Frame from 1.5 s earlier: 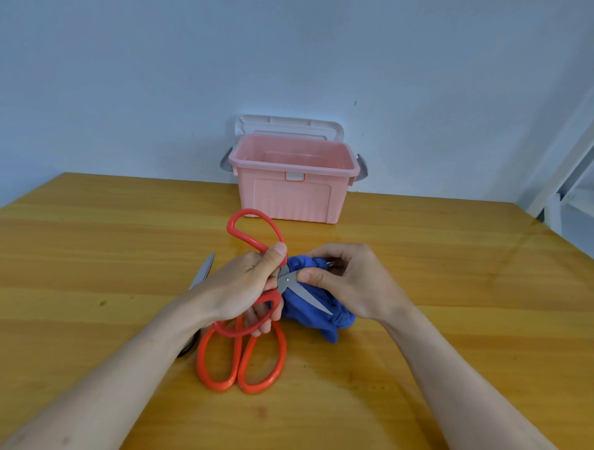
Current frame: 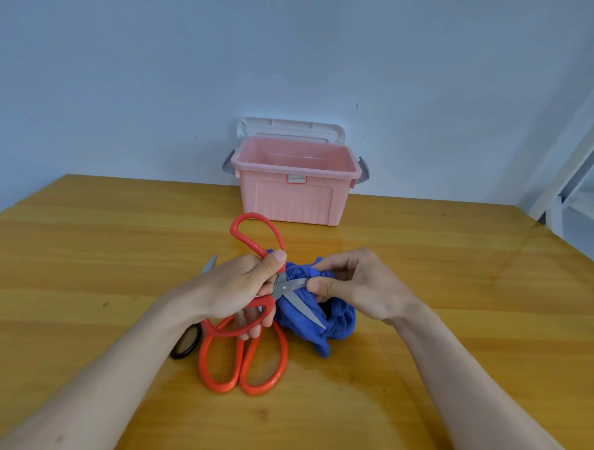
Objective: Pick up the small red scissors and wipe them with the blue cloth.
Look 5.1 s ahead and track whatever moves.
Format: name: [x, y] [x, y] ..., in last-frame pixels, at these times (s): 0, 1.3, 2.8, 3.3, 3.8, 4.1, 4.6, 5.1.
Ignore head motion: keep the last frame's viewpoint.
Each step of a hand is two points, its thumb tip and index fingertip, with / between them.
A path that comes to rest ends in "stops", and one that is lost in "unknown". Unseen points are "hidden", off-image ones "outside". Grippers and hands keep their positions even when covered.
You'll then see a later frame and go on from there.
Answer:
small red scissors: [279, 287] [271, 281] [286, 248] [294, 258] [287, 250] [287, 253] [279, 242] [287, 249]
blue cloth: [314, 310] [311, 306] [313, 286] [323, 285] [315, 290] [315, 291] [318, 291] [323, 288]
left hand: [289, 249]/[261, 289] [275, 247]/[249, 282] [275, 228]/[294, 282] [283, 239]/[287, 298] [273, 228]/[293, 280] [279, 229]/[293, 288] [288, 237]/[288, 290] [283, 256]/[281, 293]
right hand: [307, 283]/[303, 280] [315, 273]/[306, 280] [312, 247]/[315, 235] [326, 235]/[328, 230] [317, 251]/[312, 229] [312, 252]/[309, 240] [315, 247]/[317, 234] [324, 240]/[324, 229]

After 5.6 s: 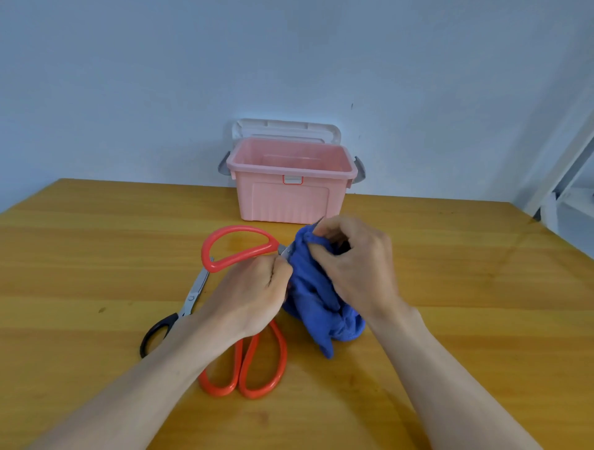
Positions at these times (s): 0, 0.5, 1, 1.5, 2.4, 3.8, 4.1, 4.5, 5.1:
small red scissors: [282, 251] [284, 250] [288, 253] [290, 256] [292, 259] [281, 245] [282, 246] [280, 245] [275, 237]
blue cloth: [318, 290] [321, 287] [327, 283] [324, 285] [330, 286] [317, 294] [318, 294] [325, 288] [332, 285]
left hand: [278, 257]/[274, 293] [281, 258]/[277, 296] [285, 262]/[289, 295] [288, 262]/[286, 295] [286, 267]/[293, 297] [284, 246]/[290, 282] [282, 247]/[288, 284] [284, 245]/[287, 282] [272, 242]/[278, 250]
right hand: [315, 243]/[314, 234] [319, 239]/[318, 230] [326, 232]/[327, 226] [329, 232]/[330, 224] [336, 234]/[335, 226] [315, 238]/[318, 230] [320, 237]/[321, 231] [337, 230]/[336, 226] [348, 227]/[350, 224]

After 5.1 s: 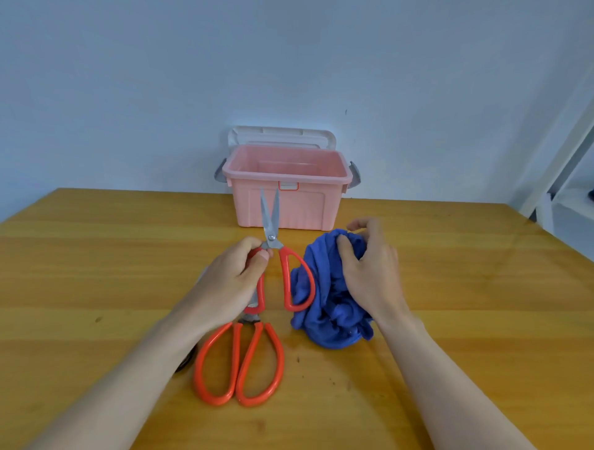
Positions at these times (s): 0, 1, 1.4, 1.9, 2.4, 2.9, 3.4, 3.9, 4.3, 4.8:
small red scissors: [271, 243] [287, 277] [288, 295] [296, 310] [283, 260] [249, 300] [262, 298] [278, 277] [292, 268] [289, 264]
blue cloth: [329, 290] [339, 265] [322, 260] [322, 260] [341, 276] [328, 265] [324, 285] [310, 300] [316, 298] [313, 296]
left hand: [267, 248]/[274, 256] [297, 285]/[287, 295] [296, 305]/[287, 311] [267, 309]/[286, 272] [261, 253]/[257, 241] [253, 232]/[265, 245] [274, 266]/[271, 233] [275, 241]/[262, 221] [299, 281]/[309, 240] [289, 263]/[297, 238]
right hand: [343, 232]/[345, 229] [376, 221]/[387, 209] [309, 242]/[318, 242] [344, 223]/[342, 253] [386, 216]/[350, 235] [359, 226]/[356, 225] [330, 241]/[318, 247] [299, 259]/[296, 258] [311, 253]/[305, 251] [315, 253]/[310, 246]

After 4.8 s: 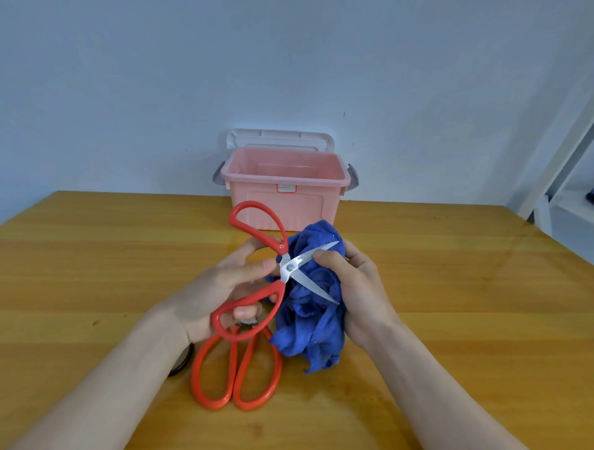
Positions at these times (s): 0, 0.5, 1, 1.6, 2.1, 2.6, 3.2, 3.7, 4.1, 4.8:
small red scissors: [287, 267] [274, 292] [277, 300] [282, 289] [277, 290] [285, 290] [279, 287] [278, 290] [278, 287] [256, 269]
blue cloth: [311, 299] [319, 290] [314, 324] [321, 326] [323, 326] [325, 329] [318, 329] [316, 328] [319, 328] [318, 307]
left hand: [286, 265]/[295, 241] [271, 258]/[281, 261] [279, 267]/[288, 265] [272, 275]/[285, 256] [273, 302]/[277, 291] [279, 295]/[276, 288] [273, 293]/[268, 285] [272, 294]/[267, 287] [276, 294]/[271, 285] [250, 281]/[241, 269]
right hand: [313, 256]/[307, 249] [338, 245]/[325, 240] [285, 297]/[298, 288] [287, 288]/[289, 295] [295, 292]/[296, 295] [297, 292]/[297, 297] [288, 287]/[289, 295] [289, 291]/[289, 293] [281, 284]/[298, 291] [323, 250]/[327, 277]

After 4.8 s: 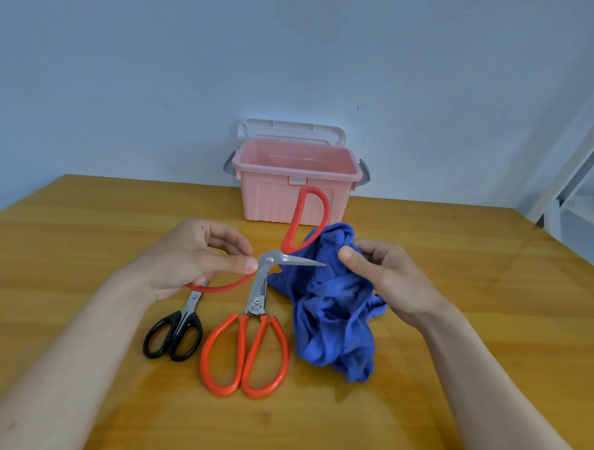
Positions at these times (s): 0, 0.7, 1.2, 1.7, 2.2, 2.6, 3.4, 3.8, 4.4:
small red scissors: [270, 259] [292, 282] [285, 268] [284, 263] [285, 257] [277, 249] [284, 211] [277, 201] [306, 235]
blue cloth: [329, 301] [323, 324] [321, 318] [321, 311] [320, 308] [320, 297] [283, 302] [273, 316] [289, 314]
left hand: [267, 271]/[254, 259] [288, 285]/[269, 275] [280, 275]/[254, 257] [280, 270]/[249, 249] [275, 265]/[247, 244] [263, 259]/[241, 241] [275, 225]/[260, 220] [271, 215]/[268, 205] [299, 244]/[296, 235]
right hand: [339, 243]/[338, 271] [313, 286]/[306, 290] [302, 266]/[301, 283] [308, 254]/[316, 283] [315, 246]/[311, 271] [345, 244]/[325, 242] [300, 279]/[293, 246] [279, 294]/[271, 265] [312, 242]/[301, 246]

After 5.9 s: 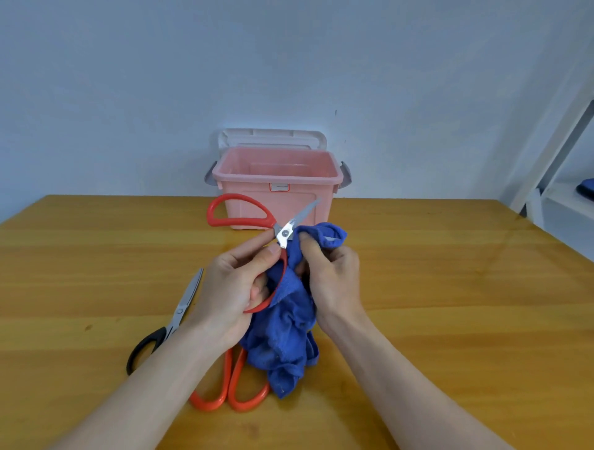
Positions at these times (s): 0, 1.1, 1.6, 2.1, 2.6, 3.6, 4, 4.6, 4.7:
small red scissors: [283, 235] [279, 235] [278, 237] [265, 231] [270, 238] [263, 239] [249, 230] [256, 235] [248, 227]
blue cloth: [285, 315] [282, 313] [283, 317] [285, 323] [282, 326] [340, 243] [367, 238] [341, 242] [358, 239]
left hand: [278, 252]/[282, 229] [271, 255]/[279, 226] [265, 254]/[270, 220] [253, 250]/[259, 213] [259, 257]/[263, 219] [254, 256]/[251, 221] [244, 242]/[231, 212] [252, 248]/[252, 223] [244, 242]/[243, 218]
right hand: [302, 237]/[301, 260] [307, 245]/[290, 249] [309, 263]/[287, 258] [305, 253]/[296, 273] [299, 257]/[297, 286] [296, 259]/[309, 276] [331, 236]/[333, 253] [314, 250]/[320, 264] [326, 247]/[331, 260]

